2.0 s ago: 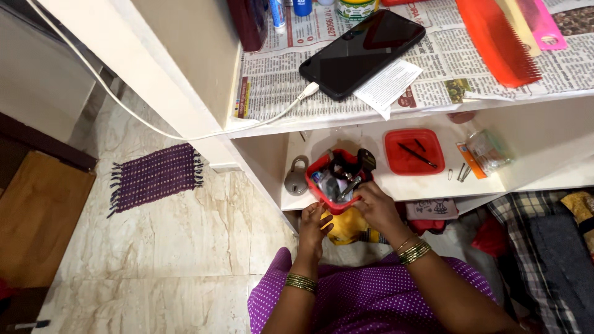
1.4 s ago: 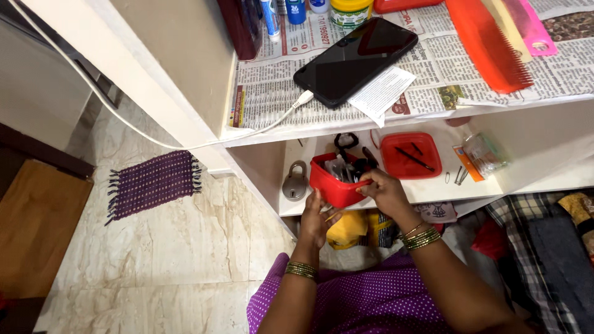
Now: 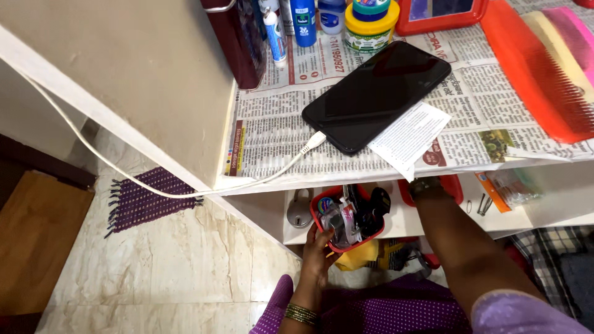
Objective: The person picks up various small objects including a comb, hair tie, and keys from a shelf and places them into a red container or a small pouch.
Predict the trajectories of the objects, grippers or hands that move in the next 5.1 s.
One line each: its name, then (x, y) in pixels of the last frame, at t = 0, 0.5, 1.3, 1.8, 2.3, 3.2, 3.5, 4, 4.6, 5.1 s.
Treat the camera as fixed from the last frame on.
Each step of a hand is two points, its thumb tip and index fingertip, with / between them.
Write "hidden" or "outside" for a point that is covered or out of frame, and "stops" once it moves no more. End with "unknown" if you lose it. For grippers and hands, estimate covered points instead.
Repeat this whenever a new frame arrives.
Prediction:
red plastic container: (347, 218) (352, 217) (351, 208) (351, 204) (353, 213) (357, 216) (356, 216) (356, 214) (356, 217) (351, 208)
black hair ties: (357, 166) (357, 166) (357, 166) (357, 166) (357, 166) (373, 203) (371, 203) (391, 201) (372, 213) (357, 201)
round black item with gold print: (381, 199) (381, 199) (381, 199) (381, 199) (385, 200) (391, 201) (384, 197) (407, 189) (363, 201) (363, 201)
left hand: (330, 232)/(322, 220) (334, 230)/(327, 219) (336, 227)/(322, 214) (344, 222)/(338, 198) (345, 222)/(340, 199) (360, 230)/(355, 210) (364, 233)/(358, 218) (358, 225)/(349, 220) (361, 233)/(350, 227) (362, 224)/(344, 200)
right hand: (385, 145)/(385, 141) (369, 164)/(369, 158) (353, 210)/(350, 205) (350, 218)/(345, 202) (382, 204)/(378, 187) (391, 198)/(392, 190) (388, 196)/(387, 188) (414, 186)/(417, 182) (380, 197)/(380, 179) (364, 219)/(363, 196)

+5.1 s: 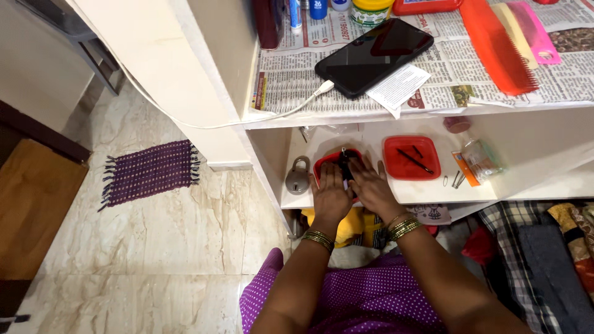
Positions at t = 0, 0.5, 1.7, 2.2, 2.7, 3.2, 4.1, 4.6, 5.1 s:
black hair ties: (346, 167) (347, 169) (353, 175) (353, 177) stops
right hand: (352, 183)/(352, 163) (353, 172)/(351, 160) (350, 158)/(355, 154) (346, 161)/(345, 156) (326, 180)/(331, 163) (407, 174)/(413, 166) (435, 183)/(439, 180) (436, 181)/(442, 180) (440, 178)/(442, 180)

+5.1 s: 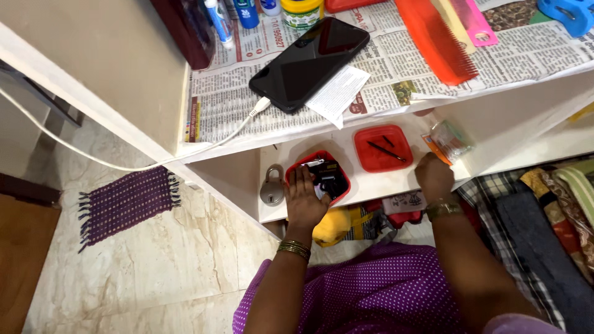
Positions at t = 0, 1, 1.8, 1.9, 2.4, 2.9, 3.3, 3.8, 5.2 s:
long black cosmetic pencil: (386, 151) (386, 151) (385, 133) (384, 132) (382, 134) (405, 137) (473, 178) (469, 170) (469, 164)
left hand: (326, 195)/(303, 168) (327, 196)/(301, 165) (328, 195)/(304, 165) (327, 195)/(303, 165) (328, 196)/(304, 165) (331, 198)/(307, 166) (328, 196)/(306, 167) (329, 197)/(307, 168) (356, 201)/(334, 168)
right hand: (422, 160)/(425, 161) (396, 154)/(391, 148) (386, 133)/(393, 137) (386, 134)/(391, 136) (392, 136)/(393, 141) (406, 146)/(407, 140) (467, 193)/(474, 187) (471, 180)/(478, 176) (451, 173)/(449, 166)

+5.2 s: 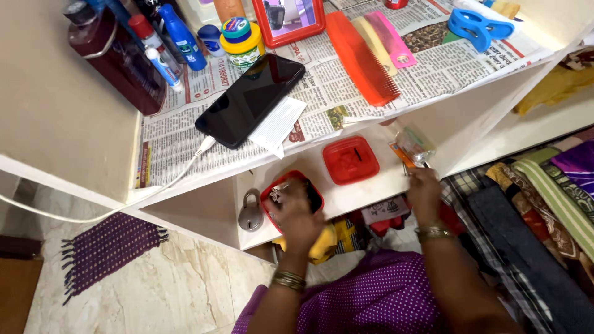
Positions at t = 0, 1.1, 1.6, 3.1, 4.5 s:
red plastic lid: (350, 161) (350, 161) (357, 169) (320, 213) (302, 195)
short black pencil cap: (357, 154) (363, 159) (436, 168) (419, 172) (419, 172)
left hand: (322, 215)/(298, 184) (356, 215)/(353, 193) (354, 206)/(354, 197) (309, 262)/(307, 256) (273, 192)/(270, 184)
right hand: (412, 176)/(410, 170) (366, 161)/(371, 160) (435, 177)/(437, 178) (352, 190)/(349, 181) (320, 186)/(328, 176)

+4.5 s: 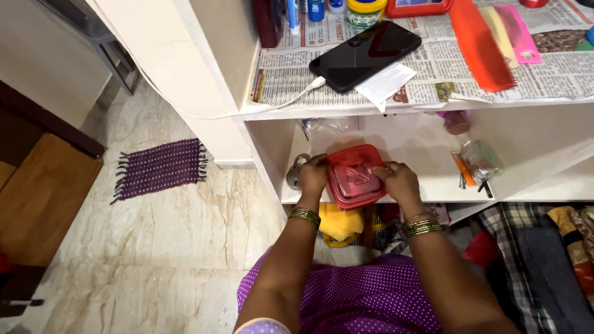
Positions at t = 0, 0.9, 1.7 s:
left hand: (327, 164)/(325, 156) (325, 172)/(324, 162) (367, 190)/(339, 168)

